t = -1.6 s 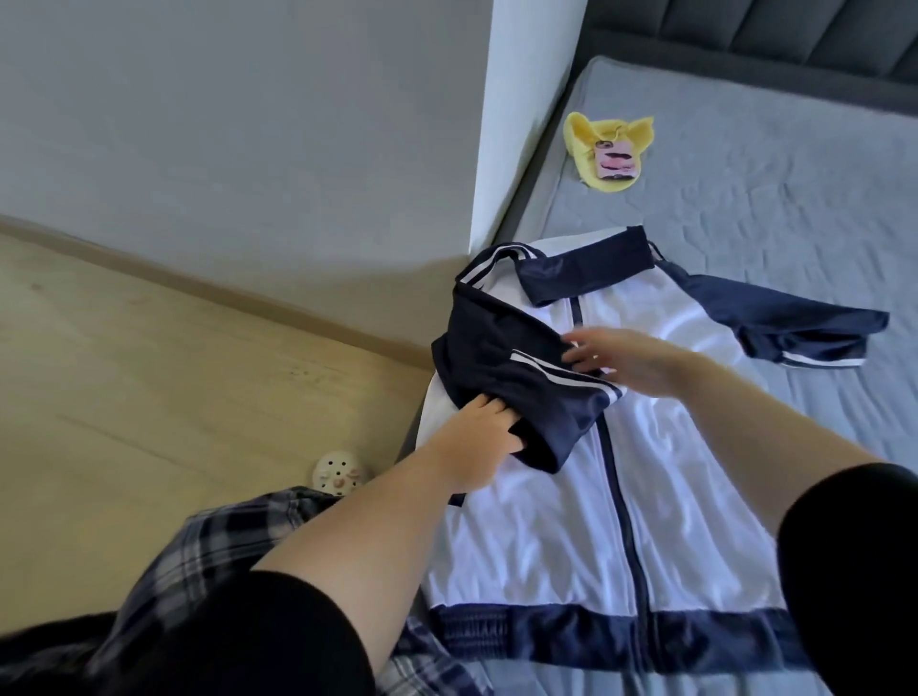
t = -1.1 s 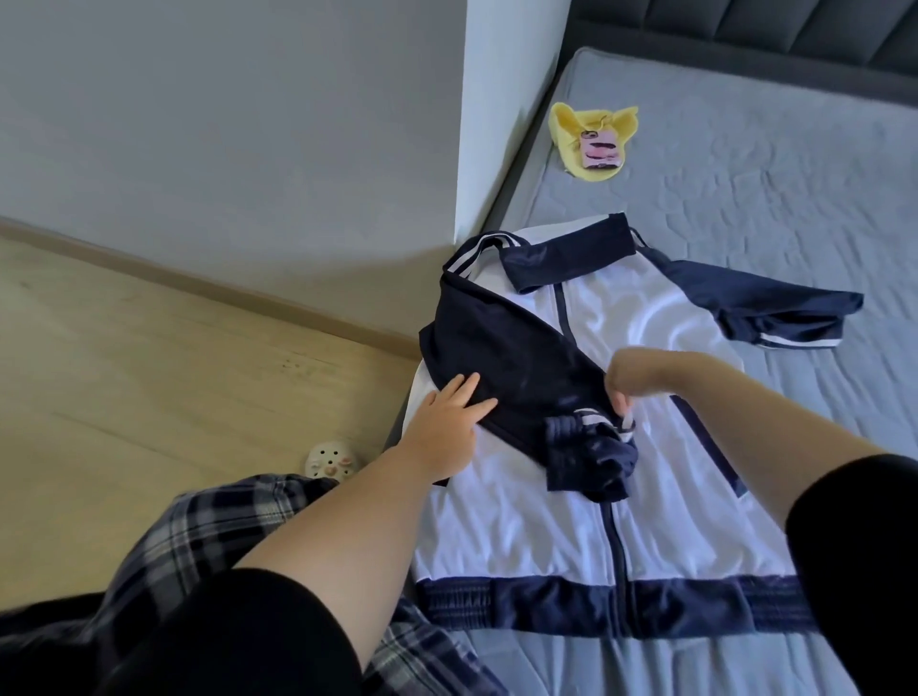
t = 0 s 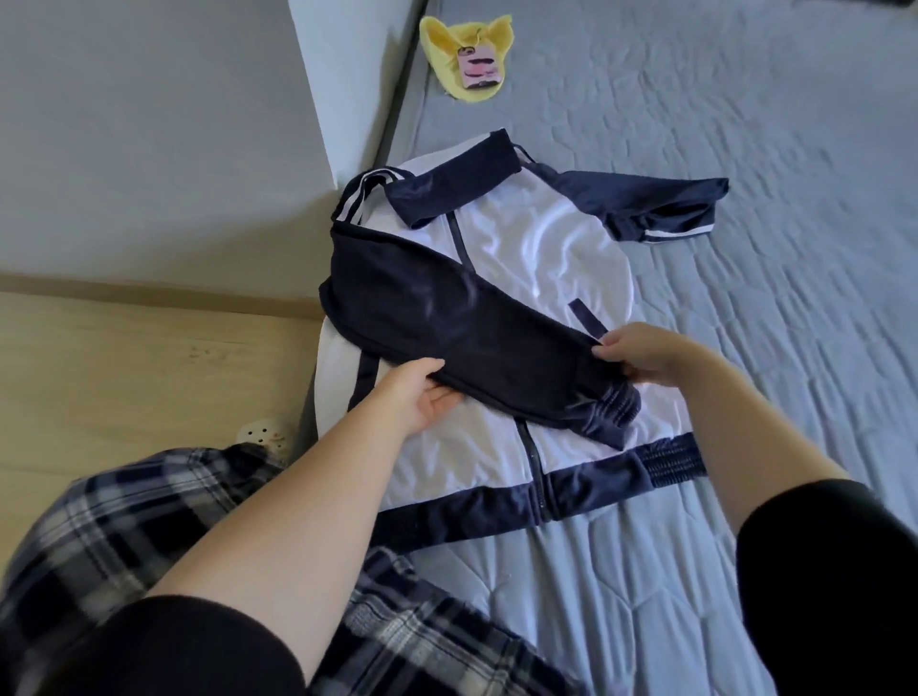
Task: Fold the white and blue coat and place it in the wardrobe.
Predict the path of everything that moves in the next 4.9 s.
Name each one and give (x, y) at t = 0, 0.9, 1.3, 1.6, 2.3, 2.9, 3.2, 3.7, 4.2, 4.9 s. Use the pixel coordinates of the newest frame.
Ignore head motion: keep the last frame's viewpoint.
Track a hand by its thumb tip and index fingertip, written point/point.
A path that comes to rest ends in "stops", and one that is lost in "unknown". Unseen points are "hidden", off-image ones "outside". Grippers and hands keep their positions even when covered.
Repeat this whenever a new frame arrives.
white and navy coat: (495, 344) (483, 337) (478, 332) (480, 358) (493, 342) (493, 342) (498, 325) (495, 343) stops
left hand: (448, 364)/(453, 359) (330, 265)/(366, 277) (327, 291)/(341, 298) (372, 285)/(357, 247) (552, 314)/(534, 272) (560, 328)/(544, 286) (489, 279)/(492, 259) (470, 267)/(466, 270) (479, 263)/(483, 252) (457, 318)/(466, 316)
right hand: (593, 360)/(604, 368) (367, 233)/(389, 221) (409, 221)/(414, 235) (456, 277)/(468, 259) (617, 261)/(603, 268) (673, 214)/(682, 211) (578, 211)/(559, 210) (516, 294)/(522, 318) (555, 239)/(534, 233) (580, 226)/(572, 225)

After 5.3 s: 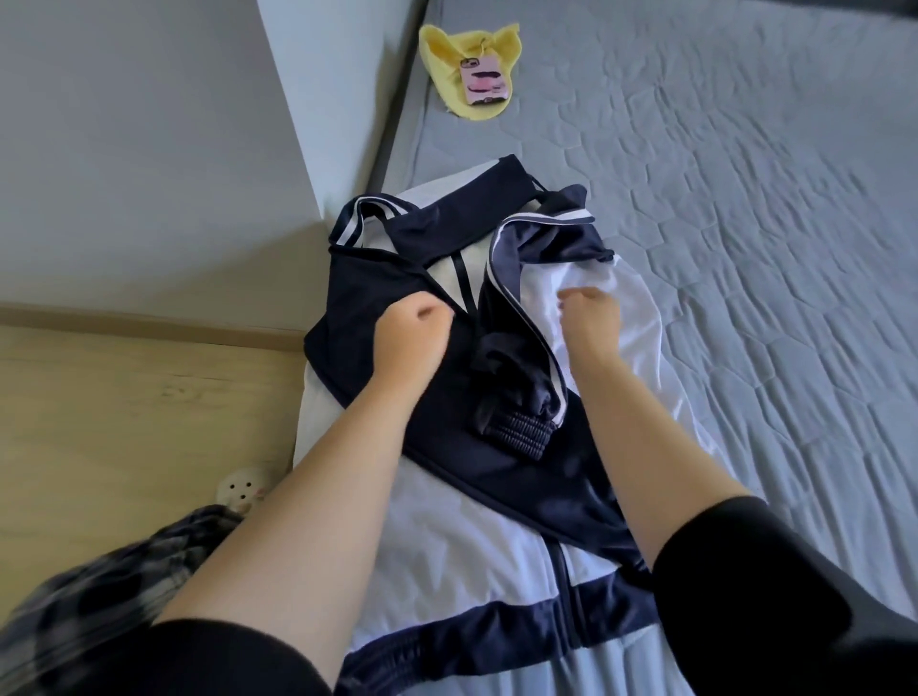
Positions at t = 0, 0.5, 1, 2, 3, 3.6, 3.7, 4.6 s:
white and navy coat: (495, 416) (497, 419) (496, 418) (490, 411) (507, 396) (507, 388) (505, 392) (505, 418)
left hand: (438, 313)/(452, 323) (470, 388)/(489, 400) (458, 372)/(481, 363) (438, 384)/(459, 387) (557, 244)/(537, 230) (509, 216)/(502, 235) (522, 234)/(506, 250) (440, 366)/(458, 395)
right hand: (567, 300)/(553, 305) (493, 312)/(469, 327) (556, 341)/(546, 337) (560, 278)/(562, 283) (610, 256)/(564, 285) (598, 269)/(584, 295) (597, 279)/(584, 302) (509, 372)/(495, 370)

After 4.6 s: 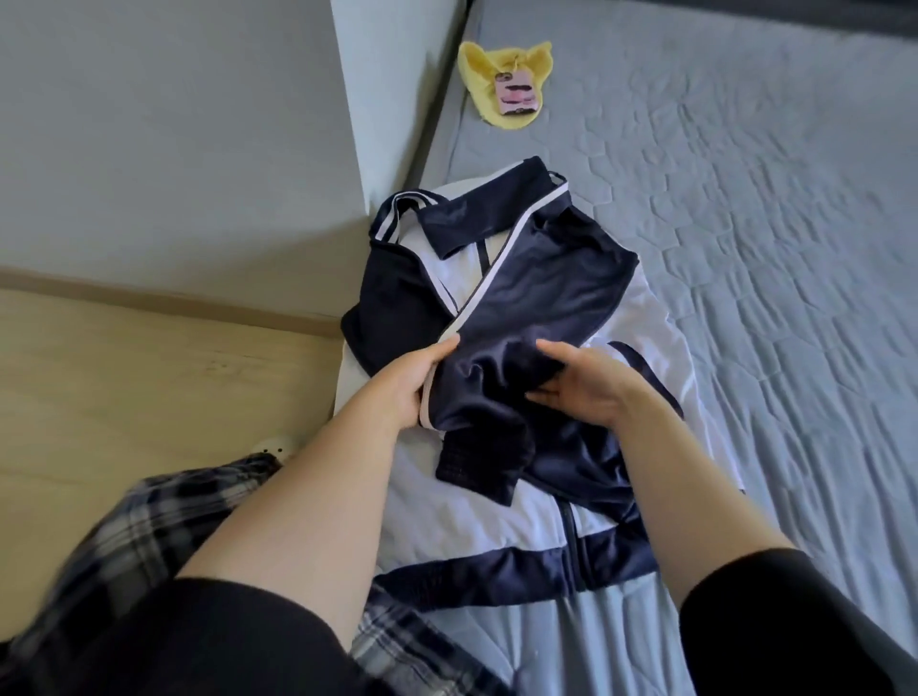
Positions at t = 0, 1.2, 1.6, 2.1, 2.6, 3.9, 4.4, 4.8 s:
white and navy coat: (524, 387) (514, 398) (521, 393) (519, 385) (501, 358) (503, 353) (515, 358) (531, 422)
left hand: (468, 338)/(483, 364) (436, 388)/(433, 354) (469, 354)/(461, 325) (461, 294)/(455, 273) (425, 247)/(437, 246) (429, 241)/(429, 181) (409, 191)/(416, 188) (428, 330)/(436, 329)
right hand: (530, 345)/(517, 346) (527, 383)/(536, 358) (526, 362)/(536, 337) (493, 339)/(512, 303) (491, 204)/(479, 175) (516, 238)/(507, 182) (560, 180)/(556, 169) (620, 306)/(604, 302)

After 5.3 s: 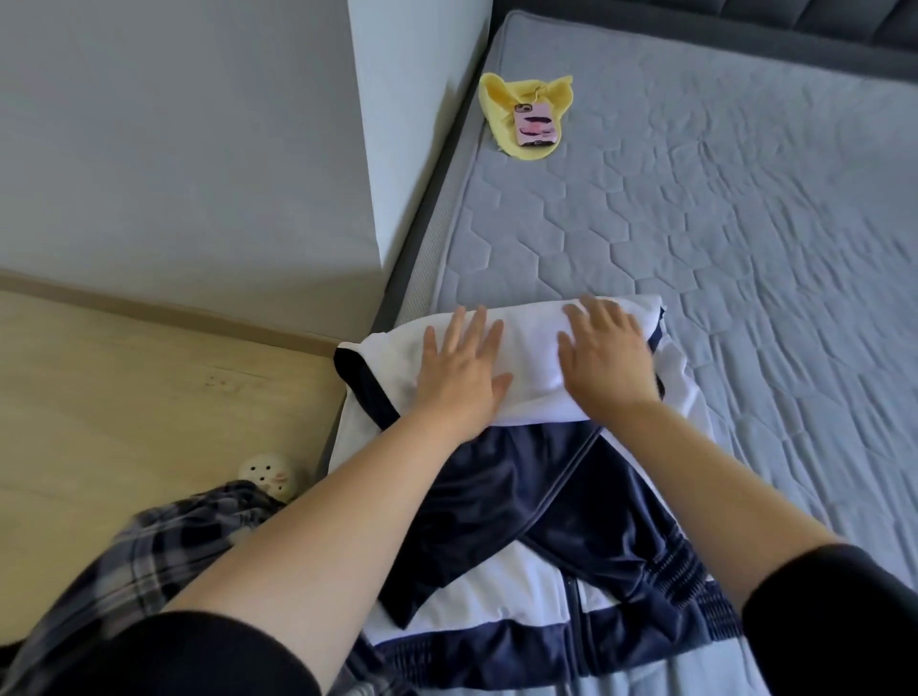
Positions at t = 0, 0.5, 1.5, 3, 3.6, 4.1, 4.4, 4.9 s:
white and navy coat: (531, 488) (523, 489) (513, 381) (531, 418) (528, 419) (506, 416) (416, 430) (446, 434)
left hand: (506, 369)/(494, 319) (467, 368)/(456, 325) (402, 313)/(412, 306) (401, 411)/(354, 384) (388, 418)/(362, 429) (341, 412)/(341, 413) (285, 373)/(280, 379) (389, 404)/(407, 408)
right hand: (562, 331)/(571, 318) (602, 372)/(623, 344) (621, 272)/(617, 267) (608, 369)/(631, 347) (463, 415)/(475, 372) (431, 414)/(461, 361) (342, 393)/(325, 403) (418, 396)/(408, 416)

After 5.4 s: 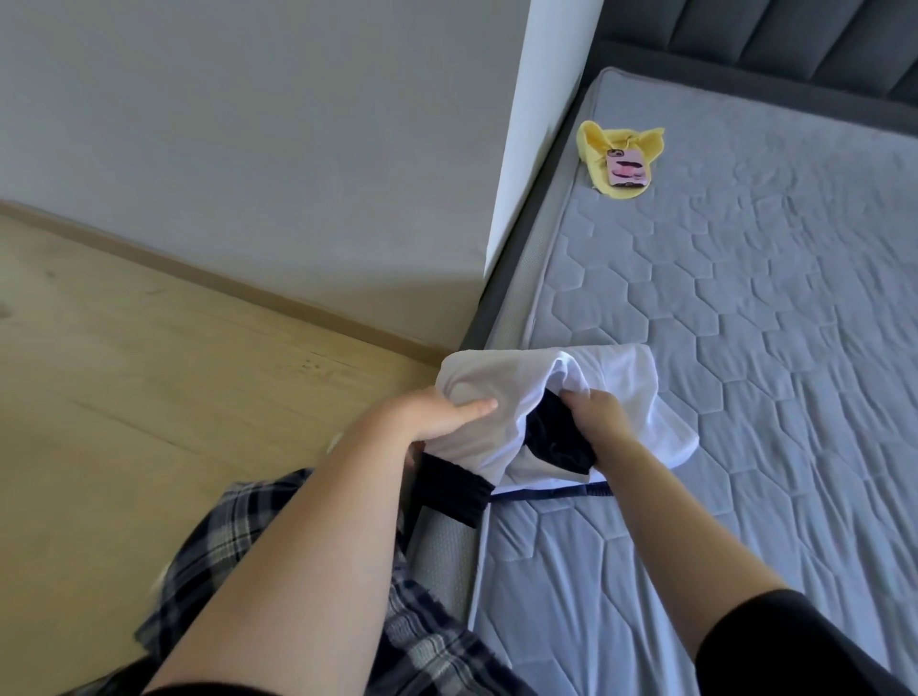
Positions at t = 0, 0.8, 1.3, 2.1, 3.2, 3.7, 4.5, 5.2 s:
white and navy coat: (545, 423) (559, 414) (563, 408) (583, 414) (125, 290) outside hidden hidden
left hand: (502, 397)/(445, 401) (537, 431)/(572, 435) (494, 365)/(504, 347) (544, 392)/(531, 365) (10, 284)/(33, 300) outside unknown
right hand: (561, 388)/(559, 410) (616, 358)/(551, 386) (589, 380)/(584, 373) (601, 394)/(609, 416) (114, 256)/(183, 280) outside unknown

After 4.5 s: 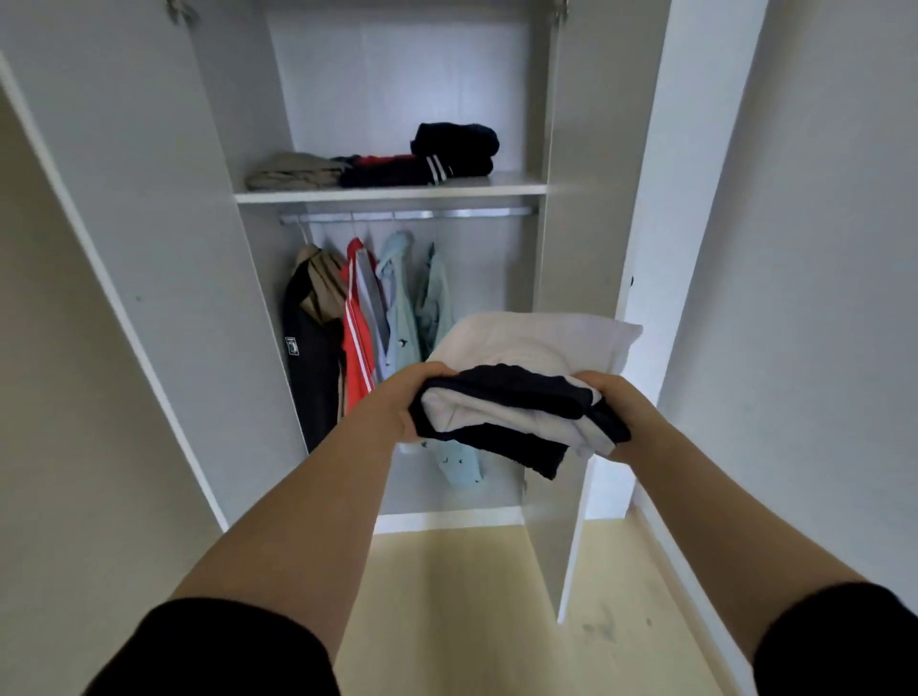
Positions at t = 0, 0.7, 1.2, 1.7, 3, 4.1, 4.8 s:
white and navy coat: (519, 390) (416, 204) (380, 119) (391, 157) (377, 154) stops
white wardrobe door with black knob: (591, 258) (591, 258) hidden hidden (516, 213) (437, 221) (445, 211)
left hand: (458, 378)/(464, 392) (377, 207)/(380, 213) (347, 115)/(352, 127) (368, 152)/(375, 155) (512, 293)/(524, 280) (413, 300)/(408, 297) (408, 281)/(407, 287)
right hand: (568, 389)/(566, 397) (443, 204)/(441, 207) unknown

